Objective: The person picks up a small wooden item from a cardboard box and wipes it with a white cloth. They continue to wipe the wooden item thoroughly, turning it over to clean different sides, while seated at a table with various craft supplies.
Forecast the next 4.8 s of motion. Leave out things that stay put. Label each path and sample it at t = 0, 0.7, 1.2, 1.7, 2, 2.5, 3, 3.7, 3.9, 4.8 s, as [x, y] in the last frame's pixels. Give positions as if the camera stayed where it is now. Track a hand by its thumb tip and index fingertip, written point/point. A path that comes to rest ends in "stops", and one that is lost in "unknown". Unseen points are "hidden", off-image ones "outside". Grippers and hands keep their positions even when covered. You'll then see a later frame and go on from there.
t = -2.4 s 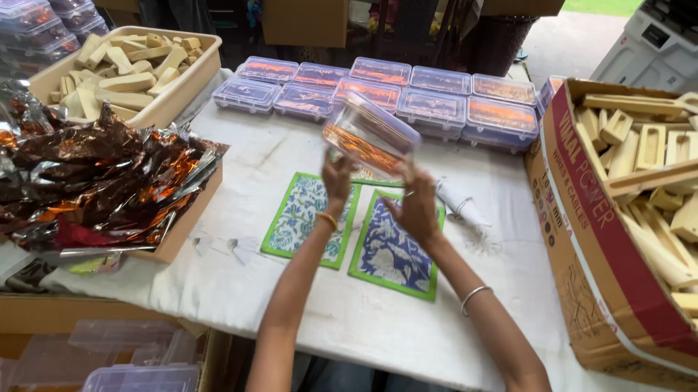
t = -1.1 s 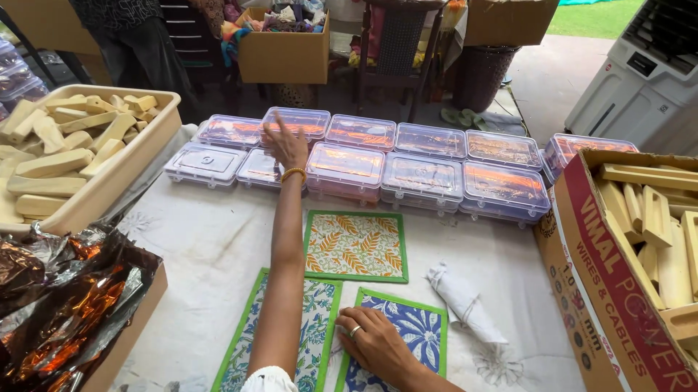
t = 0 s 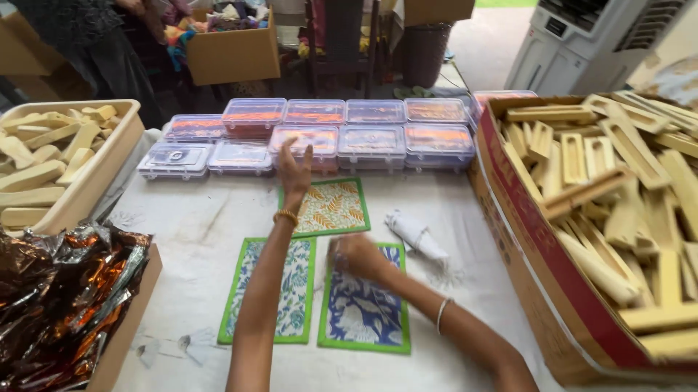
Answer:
grooved wooden block: hidden hidden [586, 110] [575, 107] [516, 116] [538, 113] [561, 117] [550, 150] [520, 168] [323, 198]
left hand: [311, 146]/[297, 139] [385, 242]/[376, 226] [393, 253]/[383, 234] [393, 255]/[386, 237] [394, 255]/[386, 238] [394, 255]/[387, 237] [394, 256]/[387, 237] [383, 256]/[379, 241] [375, 255]/[372, 241] [308, 217]/[335, 209]
right hand: [331, 253]/[334, 254] [582, 127]/[586, 119] [540, 162]/[565, 142] [581, 142]/[605, 121] [524, 134]/[540, 121] [538, 136]/[559, 140] [565, 154]/[595, 142] [542, 178]/[564, 178] [510, 190]/[538, 186] [345, 207]/[358, 181]

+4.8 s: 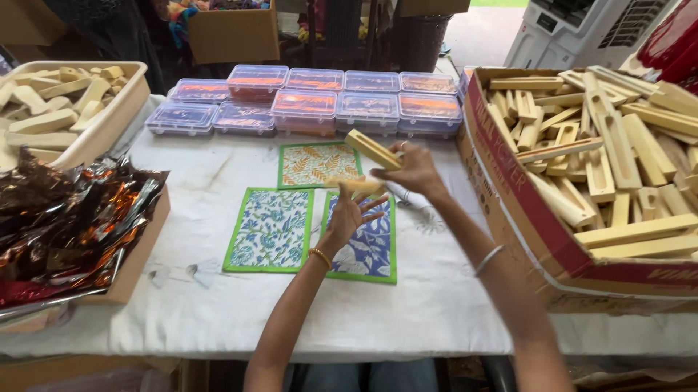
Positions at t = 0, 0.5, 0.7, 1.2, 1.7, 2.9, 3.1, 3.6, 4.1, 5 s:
white cloth: [400, 193] [400, 193] [400, 193] [345, 203] [391, 181] [383, 192] [359, 213] [368, 203] [355, 204] [368, 198]
grooved wooden block: [354, 186] [337, 183] [338, 179] [325, 172] [359, 188] [357, 197] [359, 197] [354, 198] stops
grooved wooden block: [374, 150] [374, 188] [367, 181] stops
left hand: [338, 184]/[364, 179] [348, 188]/[353, 194] [360, 200]/[344, 184] [330, 189]/[328, 180] [363, 208]/[351, 186] [353, 212]/[347, 192] [352, 214]/[347, 194] [350, 215]/[346, 193] [346, 213]/[338, 194] [350, 212]/[346, 191]
right hand: [376, 176]/[389, 151] [385, 193]/[405, 169] [408, 193]/[418, 171] [360, 205]/[355, 200] [412, 179]/[408, 164] [382, 197]/[379, 185] [357, 208]/[358, 194] [369, 213]/[365, 196] [363, 194]/[366, 178] [393, 174]/[390, 183]

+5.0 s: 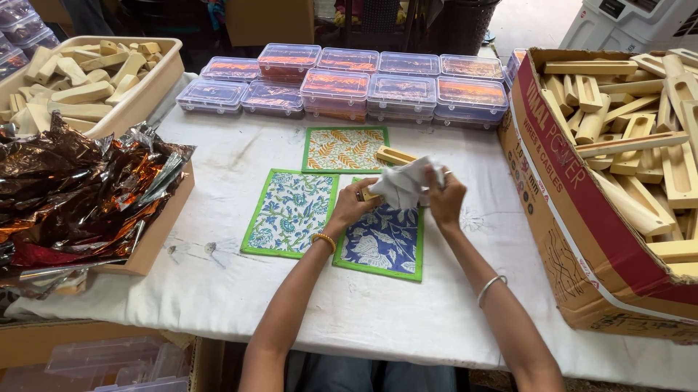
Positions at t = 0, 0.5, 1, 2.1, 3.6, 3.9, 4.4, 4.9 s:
white cloth: [406, 183] [395, 197] [399, 184] [406, 187] [401, 193] [379, 198] [386, 199] [395, 195]
right hand: [432, 168]/[427, 177] [397, 199]/[408, 179] [409, 184]/[413, 184] [410, 183]/[415, 173] [409, 193]/[403, 185] [397, 198]/[392, 191] [398, 198]/[394, 191] [406, 194]/[402, 189]

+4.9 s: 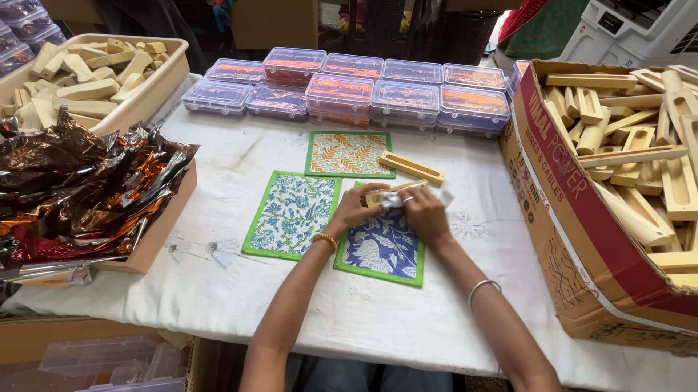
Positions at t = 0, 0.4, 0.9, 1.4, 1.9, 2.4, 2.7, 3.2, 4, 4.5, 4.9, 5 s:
white cloth: [397, 198] [409, 197] [390, 206] [393, 201] [407, 201] [406, 202] [386, 207] [396, 202] [380, 208] [382, 209] [403, 200] [393, 202]
right hand: [408, 198]/[404, 192] [413, 194]/[410, 191] [398, 202]/[398, 194] [408, 198]/[405, 192] [418, 201]/[414, 195] [415, 200]/[406, 195] [400, 204]/[394, 196] [409, 201]/[406, 193] [393, 209]/[386, 200] [396, 205]/[390, 197] [413, 201]/[411, 193] [408, 201]/[404, 194]

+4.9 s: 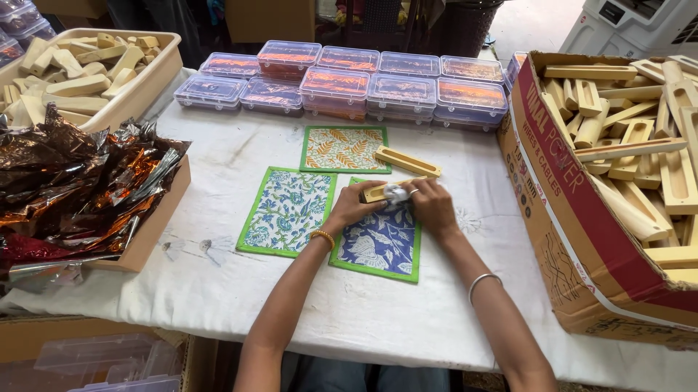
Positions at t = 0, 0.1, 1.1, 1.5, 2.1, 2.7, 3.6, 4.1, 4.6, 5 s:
white cloth: [397, 193] [387, 195] [403, 189] [386, 197] [389, 195] [392, 194] [379, 198] [411, 178] [370, 189] [406, 174]
left hand: [384, 206]/[384, 183] [383, 206]/[384, 183] [384, 203]/[385, 178] [378, 204]/[383, 179] [379, 205]/[383, 181] [379, 205]/[382, 182] [378, 205]/[382, 181] [384, 205]/[383, 181] [373, 206]/[365, 194] [383, 202]/[378, 183]
right hand: [407, 194]/[405, 186] [402, 194]/[399, 187] [414, 191]/[409, 181] [397, 194]/[392, 188] [400, 195]/[392, 188] [402, 193]/[395, 185] [395, 196]/[388, 187] [416, 187]/[413, 176] [368, 203]/[365, 179] [404, 187]/[409, 167]

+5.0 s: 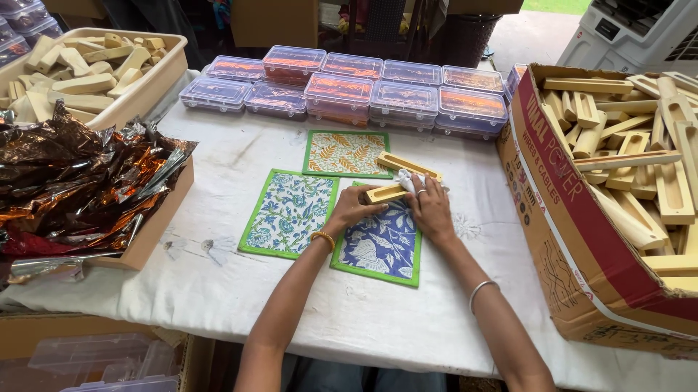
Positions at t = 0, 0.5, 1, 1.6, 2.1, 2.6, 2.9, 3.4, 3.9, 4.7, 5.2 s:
white cloth: [409, 181] [400, 187] [372, 196] [397, 191] [428, 186] [385, 190] [419, 189] [426, 179] [362, 208] [376, 205] [412, 189]
left hand: [386, 207]/[381, 189] [384, 215]/[382, 195] [375, 211]/[377, 193] [384, 213]/[384, 190] [386, 210]/[387, 190] [386, 195]/[372, 181] [422, 200]/[425, 202] outside outside/[560, 339] [505, 247]/[517, 227] [376, 208]/[368, 189]
right hand: [407, 193]/[412, 174] [400, 196]/[396, 183] [376, 205]/[374, 190] [399, 195]/[398, 187] [428, 186]/[430, 184] [395, 194]/[396, 184] [410, 193]/[413, 182] [428, 188]/[431, 186] [373, 216]/[364, 201] [386, 209]/[376, 194] [414, 192]/[414, 184]

